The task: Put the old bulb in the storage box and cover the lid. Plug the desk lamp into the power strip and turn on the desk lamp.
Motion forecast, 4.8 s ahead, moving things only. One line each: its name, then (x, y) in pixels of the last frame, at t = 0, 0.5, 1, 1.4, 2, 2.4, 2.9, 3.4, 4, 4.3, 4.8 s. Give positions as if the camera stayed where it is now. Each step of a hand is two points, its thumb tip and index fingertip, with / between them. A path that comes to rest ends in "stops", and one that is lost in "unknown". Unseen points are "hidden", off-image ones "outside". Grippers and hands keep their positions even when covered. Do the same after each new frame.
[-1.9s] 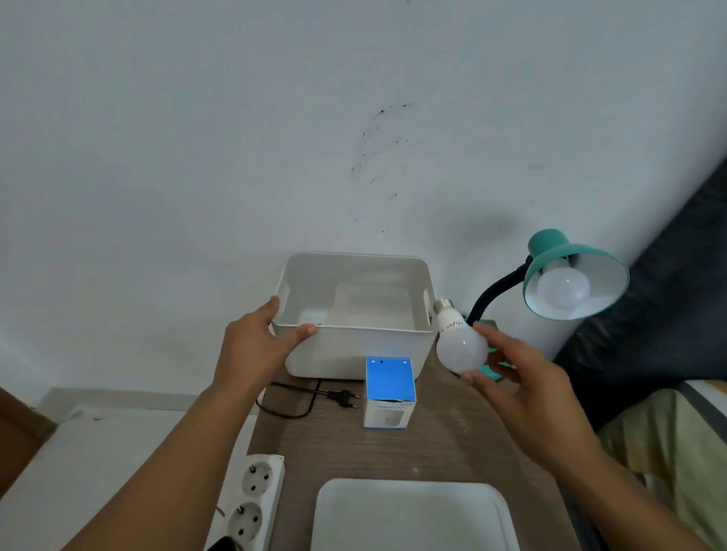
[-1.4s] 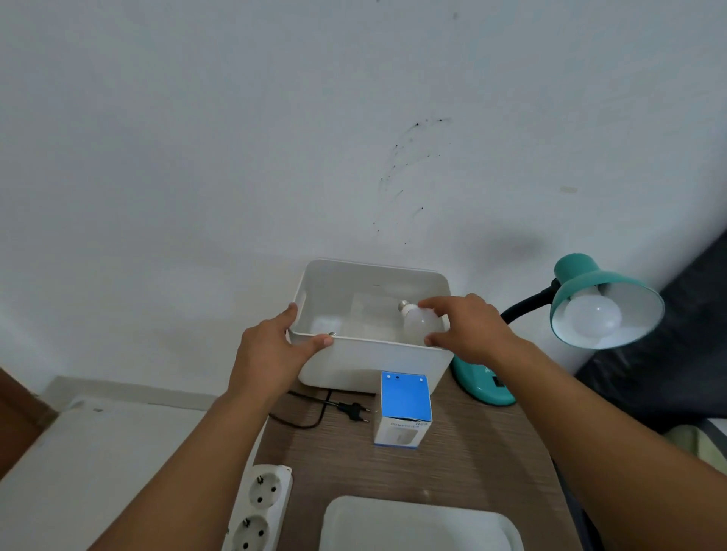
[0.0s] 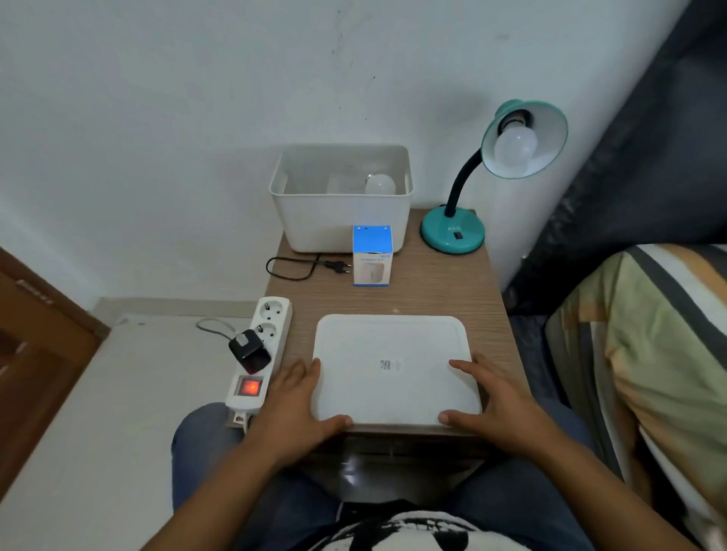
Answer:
white storage box lid: (394, 369) (395, 370) (379, 256) (352, 175) (346, 169) stops
black lamp plug: (337, 266) (337, 266) (337, 266) (337, 266) (337, 266) (337, 266) (337, 266) (331, 266) (322, 296) (320, 295) (288, 277)
left hand: (350, 409)/(312, 348) (350, 422)/(311, 360) (328, 312)/(284, 244) (308, 209)/(273, 162) (305, 196)/(281, 162) (303, 196)/(291, 166) (275, 280)/(258, 249) (266, 315)/(274, 292) stops
right hand: (440, 415)/(451, 357) (455, 428)/(465, 371) (443, 313)/(458, 255) (404, 217)/(418, 179) (389, 199)/(403, 168) (389, 199)/(405, 167) (322, 272)/(325, 251) (326, 272)/(333, 254) (309, 295)/(313, 288) (311, 300)/(315, 291) (286, 283)/(282, 273)

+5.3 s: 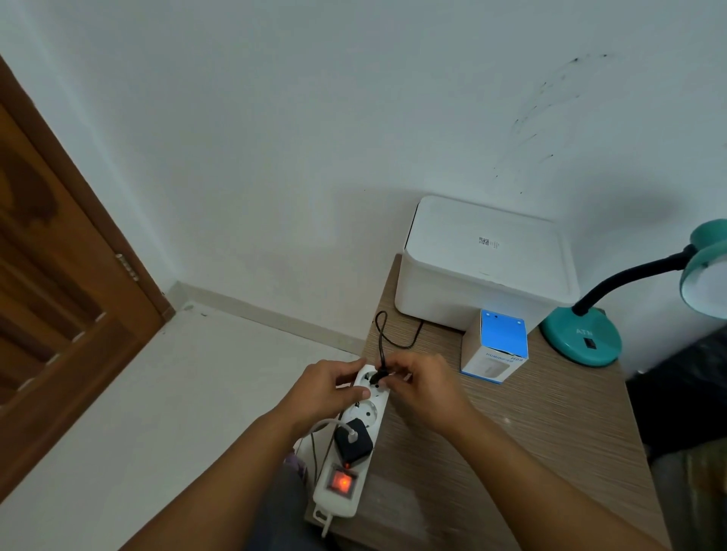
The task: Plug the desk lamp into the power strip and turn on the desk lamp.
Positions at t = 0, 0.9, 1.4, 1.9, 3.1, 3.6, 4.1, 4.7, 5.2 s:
left hand: (368, 391)/(376, 360) (365, 397)/(373, 367) (364, 379)/(365, 352) (514, 372)/(520, 354) (584, 378)/(567, 331) (581, 385)/(563, 332) (582, 385)/(564, 332) (588, 384)/(566, 329) (591, 380)/(568, 330)
right hand: (382, 377)/(372, 368) (374, 381)/(368, 374) (428, 408)/(417, 379) (590, 442)/(587, 414) (587, 367)/(597, 337) (588, 366)/(594, 337) (588, 366)/(595, 335) (585, 367)/(591, 339) (587, 370)/(585, 350)

